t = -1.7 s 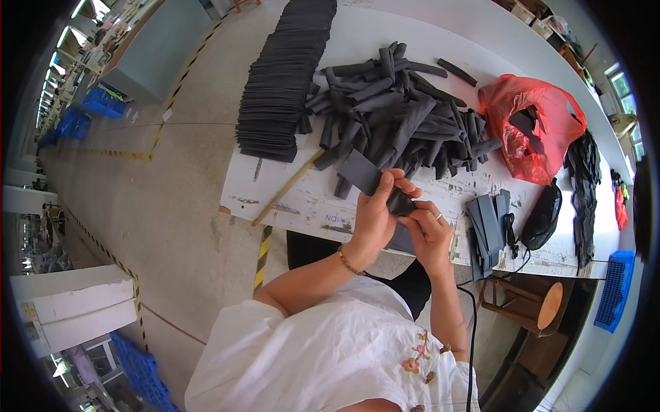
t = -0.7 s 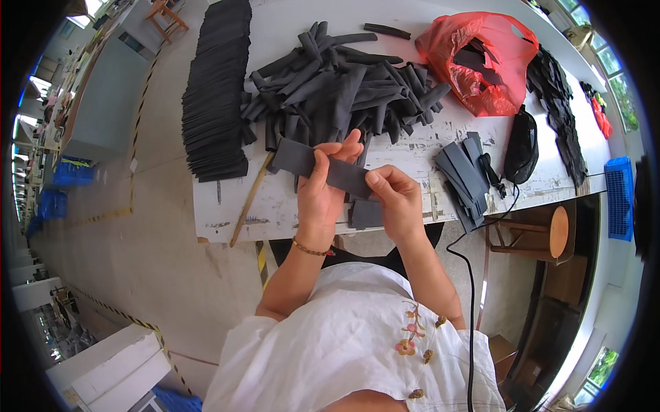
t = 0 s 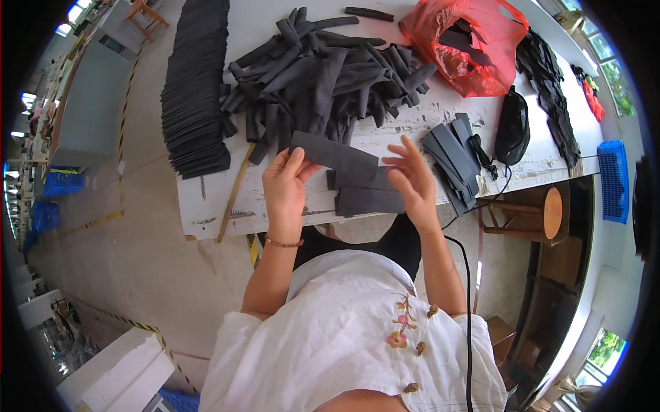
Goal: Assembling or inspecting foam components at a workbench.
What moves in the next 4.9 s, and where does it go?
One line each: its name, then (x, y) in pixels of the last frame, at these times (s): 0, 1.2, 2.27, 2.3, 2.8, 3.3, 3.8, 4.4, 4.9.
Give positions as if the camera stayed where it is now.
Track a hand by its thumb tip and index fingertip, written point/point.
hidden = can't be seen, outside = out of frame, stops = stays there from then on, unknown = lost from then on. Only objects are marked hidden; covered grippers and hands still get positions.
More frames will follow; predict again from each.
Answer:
dark gray fabric sleeve: (334, 156) (385, 167) (366, 178) (366, 178) (366, 178) (366, 178) hidden hidden hidden
dark gray fabric sleeve: (285, 134) (285, 134) (285, 134) (285, 134) (284, 146) (280, 154) (278, 156) (287, 159) (289, 155)
flat dark insert strip: hidden hidden hidden hidden (463, 135) (377, 168) (355, 183) (355, 181) (355, 174)
left hand: (298, 149)/(304, 147) (368, 218)/(378, 195) (282, 100)/(278, 101) (272, 97)/(270, 99) (277, 145)/(268, 146) (281, 154)/(282, 153) (286, 146)/(288, 145) (302, 153)/(303, 139) (304, 144)/(303, 139)
right hand: (387, 173)/(402, 140) (418, 170)/(414, 170) (441, 155)/(455, 143) (444, 152)/(457, 143) (462, 149)/(463, 142) (369, 184)/(383, 176) (351, 197)/(353, 171) (352, 191)/(351, 172) (350, 183)/(348, 167)

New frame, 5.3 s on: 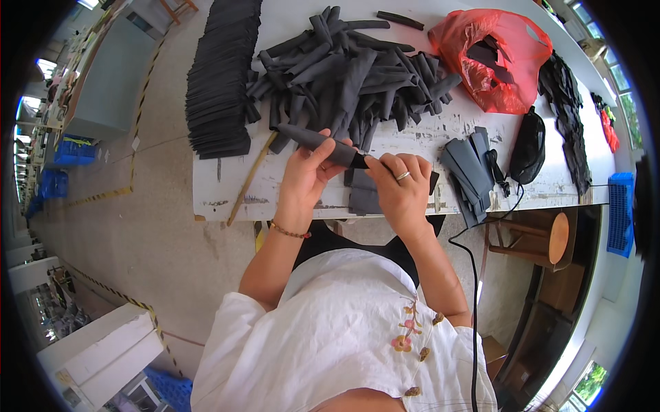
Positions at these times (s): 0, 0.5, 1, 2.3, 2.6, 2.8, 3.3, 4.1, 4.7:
dark gray fabric sleeve: (318, 144) (297, 137) (295, 139) (300, 145) (301, 140) (282, 130) (336, 139) (358, 147) (382, 203)
flat dark insert strip: (384, 168) (356, 176) (352, 173) hidden hidden hidden hidden hidden hidden
left hand: (331, 142)/(327, 132) (338, 143)/(348, 132) (335, 140)/(352, 145) (338, 136)/(359, 135) (327, 132)/(350, 127) (299, 121)/(326, 112) (329, 127)/(355, 127) (329, 143)/(333, 148) (356, 197)/(347, 193)
right hand: (372, 174)/(371, 160) (347, 187)/(357, 159) (361, 200)/(367, 185) (369, 175)/(371, 170) (358, 171)/(365, 166) (389, 159)/(390, 155) (366, 160)/(364, 161) (399, 158)/(391, 150) (409, 206)/(412, 204)

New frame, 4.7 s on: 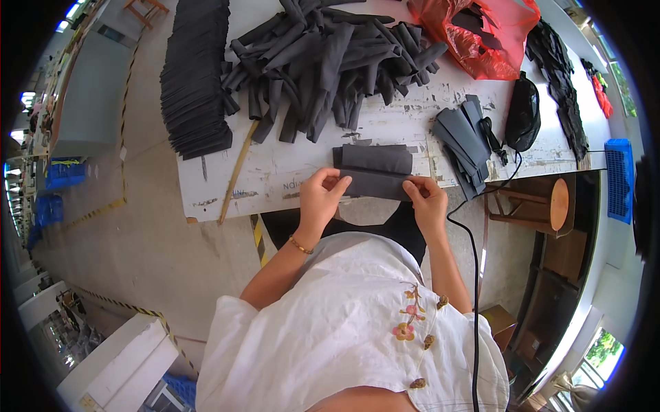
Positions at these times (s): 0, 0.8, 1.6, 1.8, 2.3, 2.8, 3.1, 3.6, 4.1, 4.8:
dark gray fabric sleeve: (267, 116) (271, 110) (287, 113) (288, 119) (294, 122) (307, 120) (309, 123) (285, 123) (264, 130) (287, 132)
flat dark insert strip: hidden (457, 135) (363, 155) (362, 155) (366, 155) (372, 140) (374, 136) (351, 146) (334, 149) (348, 137)
left hand: (349, 179)/(338, 176) (263, 108)/(257, 110) (291, 120)/(297, 116) (295, 122)/(297, 114) (304, 122)/(302, 116) (306, 119)/(317, 111) (313, 125)/(319, 115) (331, 130)/(314, 100) (316, 124)/(333, 117) (309, 111)/(322, 94)
right hand: (405, 184)/(408, 181) (450, 146)/(454, 138) (360, 170)/(367, 141) (358, 170)/(363, 139) (365, 168)/(364, 146) (366, 151)/(359, 133) (370, 147)/(362, 130) (345, 160)/(350, 126) (355, 172)/(362, 152) (355, 158)/(360, 148)

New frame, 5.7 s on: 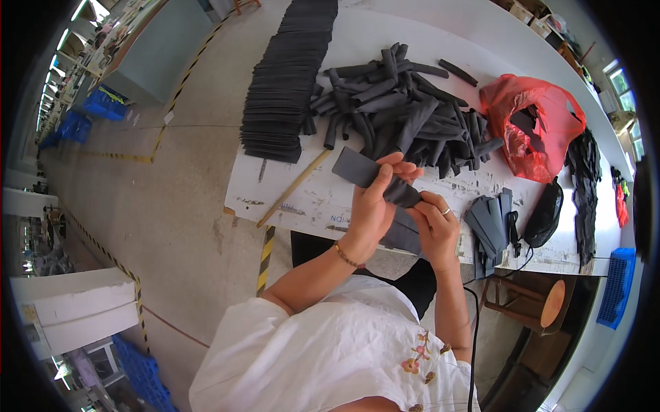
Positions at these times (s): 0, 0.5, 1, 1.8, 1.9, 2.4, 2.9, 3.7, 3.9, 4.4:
dark gray fabric sleeve: (376, 178) (397, 182) (416, 195) (412, 192) (414, 193) (413, 193) (409, 200) (426, 224) stops
left hand: (387, 165)/(400, 157) (390, 168)/(409, 158) (385, 179)/(391, 177) (376, 178)/(376, 183) (377, 179)/(377, 185) (384, 182)/(388, 191) (410, 213)/(410, 218) (385, 211)/(388, 212) (368, 185)/(369, 183) (390, 143)/(380, 141)
right hand: (410, 211)/(417, 204) (427, 191)/(421, 198) (425, 214)/(436, 208) (434, 208)/(426, 208) (435, 207)/(428, 209) (433, 207)/(425, 207) (428, 208)/(422, 208) (447, 233)/(442, 235) (441, 229)/(449, 227) (473, 232)/(487, 220)

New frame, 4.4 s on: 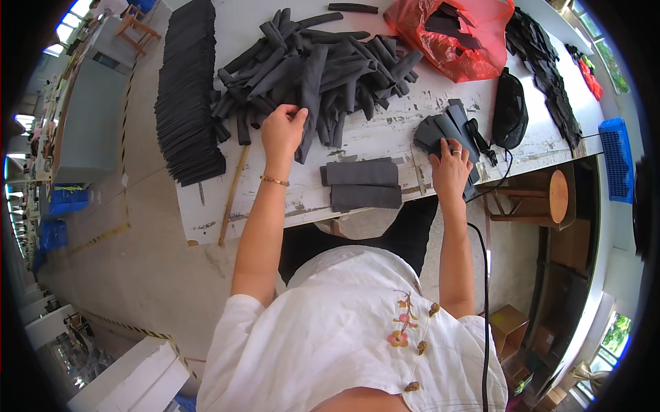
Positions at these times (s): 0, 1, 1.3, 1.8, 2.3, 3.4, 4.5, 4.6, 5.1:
dark gray fabric sleeve: hidden hidden hidden (318, 141) (285, 151) (288, 154) (285, 146) stops
flat dark insert strip: (447, 144) (448, 146) (398, 153) (371, 171) (366, 178) (362, 167) (342, 179) (342, 179) (336, 173)
long dark gray fabric sleeve: (310, 88) (328, 67) (336, 72) stops
left hand: (304, 109)/(295, 111) (319, 59)/(303, 53) (313, 100)/(319, 84) (313, 155)/(316, 140) (305, 152)/(299, 139) (292, 144)/(313, 137) (312, 152)/(325, 138) (312, 153)/(325, 138) (317, 148)/(333, 140)
right hand: (436, 159)/(445, 140) (444, 148)/(447, 139) (385, 167)/(401, 158) (363, 183)/(374, 175) (358, 196)/(360, 165) (353, 177)/(349, 152) (352, 189)/(356, 173) (352, 189)/(356, 173) (354, 197)/(357, 184)

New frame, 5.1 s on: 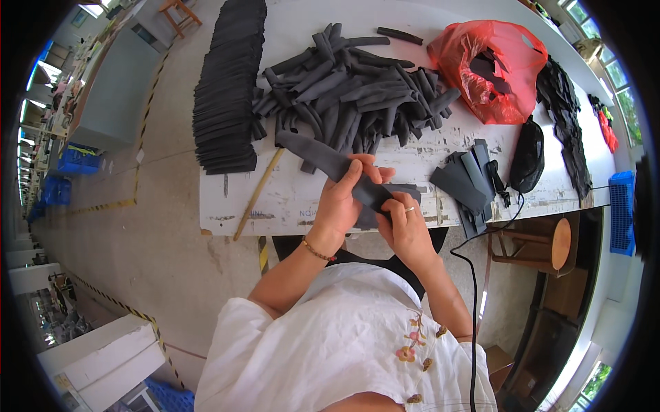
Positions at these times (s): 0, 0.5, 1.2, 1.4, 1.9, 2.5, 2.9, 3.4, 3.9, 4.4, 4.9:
dark gray fabric sleeve: (323, 159) (322, 164) (332, 168) (331, 166) (327, 166) (346, 181) (350, 180) (356, 168) (359, 178) (371, 215) (372, 209)
left hand: (357, 165)/(372, 159) (354, 163)/(371, 161) (341, 158)/(360, 152) (340, 158)/(359, 152) (329, 155)/(352, 146) (314, 162)/(319, 155) (314, 159)/(321, 152) (326, 163)/(333, 166) (330, 168)/(335, 172) (352, 186)/(355, 186) (362, 196)/(364, 202)
right hand: (379, 217)/(386, 205) (377, 207)/(381, 198) (373, 197)/(378, 193) (372, 195)/(377, 192) (365, 189)/(371, 184) (382, 188)/(389, 186) (386, 194)/(393, 189) (394, 195)/(397, 175) (393, 187)/(393, 181) (378, 186)/(371, 189) (384, 183)/(378, 183)

